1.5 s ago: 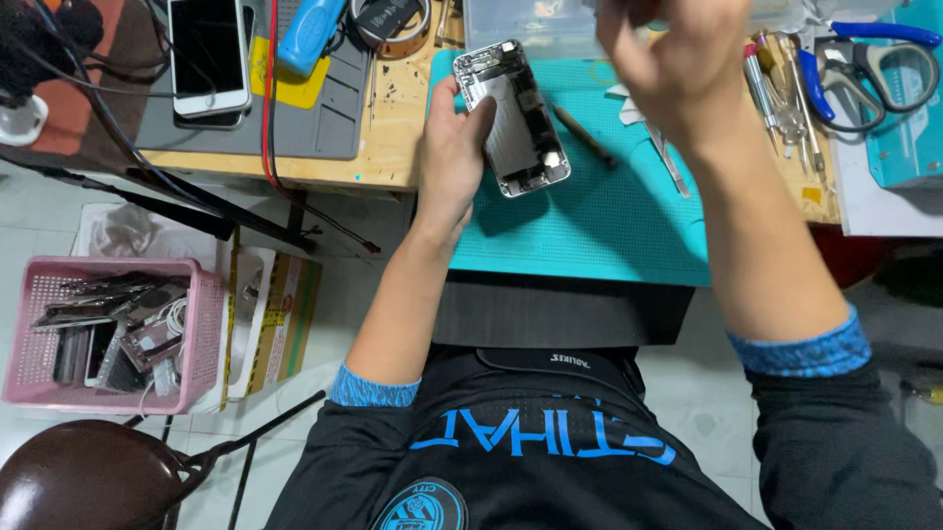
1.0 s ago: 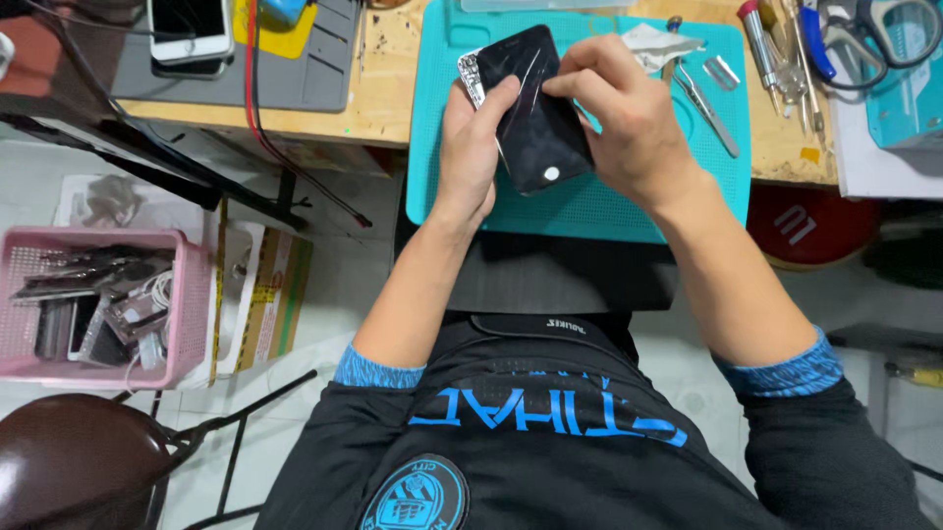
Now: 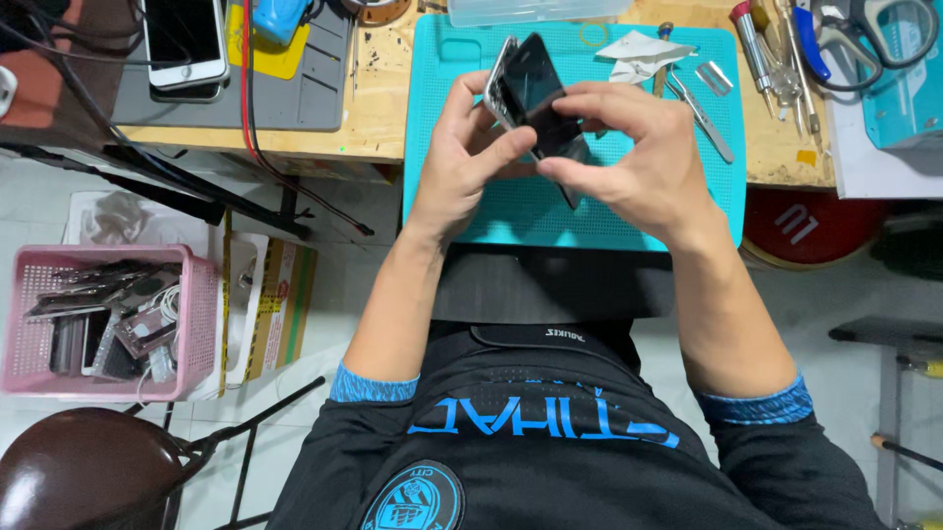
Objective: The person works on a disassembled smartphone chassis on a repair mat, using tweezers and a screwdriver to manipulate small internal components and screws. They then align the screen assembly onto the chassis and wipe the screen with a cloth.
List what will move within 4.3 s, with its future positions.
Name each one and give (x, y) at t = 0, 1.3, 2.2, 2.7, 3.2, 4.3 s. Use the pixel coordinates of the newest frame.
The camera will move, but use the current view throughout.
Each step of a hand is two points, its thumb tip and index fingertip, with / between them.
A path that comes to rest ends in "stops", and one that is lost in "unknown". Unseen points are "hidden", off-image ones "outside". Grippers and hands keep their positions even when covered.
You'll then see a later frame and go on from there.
silver smartphone chassis: (504, 97) (513, 136) stops
black phone screen assembly: (542, 106) (549, 128) (551, 124) (550, 129) (545, 131) (535, 134)
left hand: (526, 138)/(510, 84) (524, 169)/(497, 53) (531, 170)/(499, 50) (531, 180)/(502, 52) (530, 180)/(496, 53) (527, 193)/(496, 62)
right hand: (550, 170)/(562, 106) (563, 190)/(558, 126) (565, 186)/(562, 124) (564, 193)/(557, 128) (559, 193)/(549, 129) (544, 192)/(535, 134)

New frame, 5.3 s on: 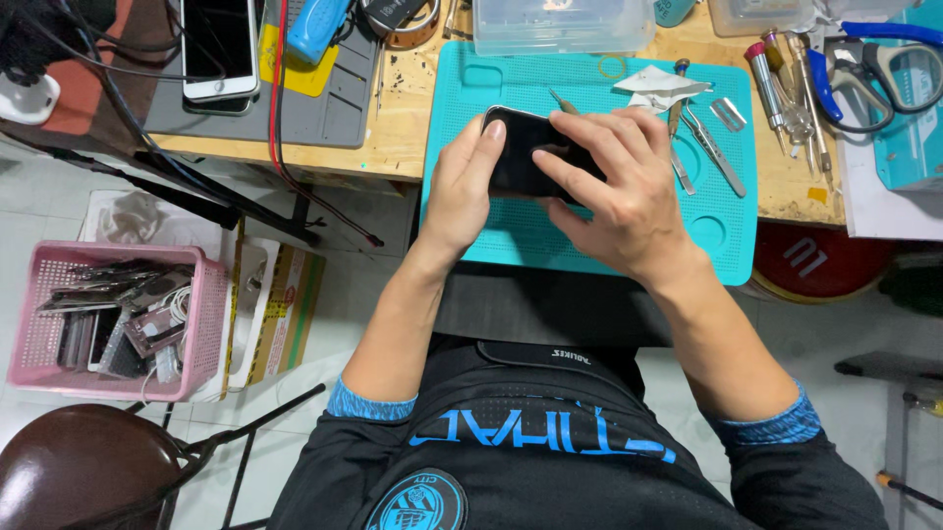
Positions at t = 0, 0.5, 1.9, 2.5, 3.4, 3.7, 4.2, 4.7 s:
silver smartphone chassis: (542, 153) (545, 146) (516, 124) (509, 133) (495, 104) (555, 88) (525, 132) (513, 125)
black phone screen assembly: (545, 156) (547, 147) (514, 140) (505, 149) (496, 116) (552, 102) (533, 150) (515, 139)
left hand: (494, 123)/(522, 133) (483, 125)/(503, 126) (468, 106)/(476, 92) (476, 118)/(470, 95) (447, 103)/(439, 88) (508, 111)/(485, 72) (532, 131)/(532, 107) (502, 115)/(496, 93)
right hand: (553, 198)/(540, 157) (569, 167)/(596, 102) (600, 158)/(594, 123) (571, 178)/(570, 172) (542, 147)/(559, 139) (579, 103)/(587, 96) (545, 143)/(547, 121) (544, 150)/(552, 128)

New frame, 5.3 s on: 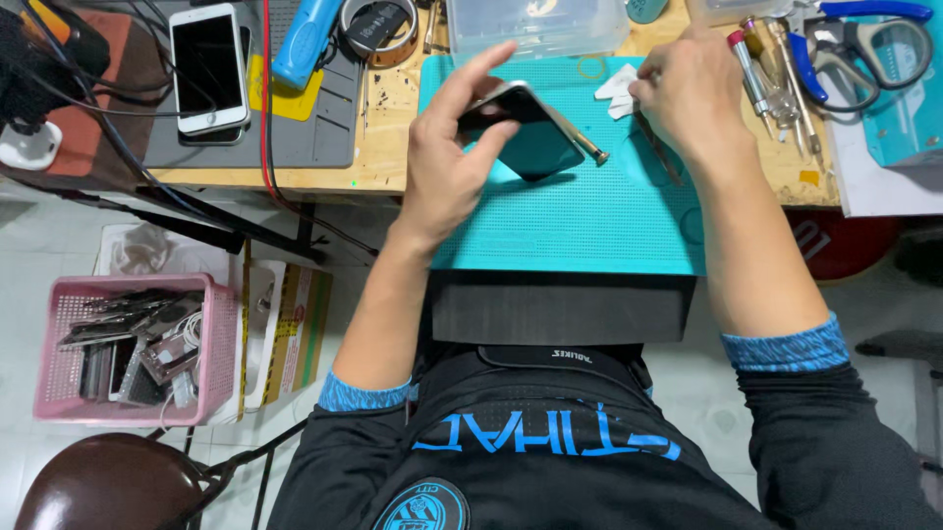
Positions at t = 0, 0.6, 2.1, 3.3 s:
silver smartphone chassis: (528, 125) (538, 125) (565, 139) (475, 104)
black phone screen assembly: (528, 135) (536, 142) (567, 141) (481, 123)
white wiping cloth: (620, 91) (587, 87) (582, 118) (493, 102)
left hand: (509, 128)/(511, 66) (545, 131)/(542, 103) (598, 140)/(548, 50) (499, 125)/(475, 73)
right hand: (631, 75)/(645, 63) (611, 107)/(609, 94) (571, 92)/(569, 74) (503, 99)/(502, 82)

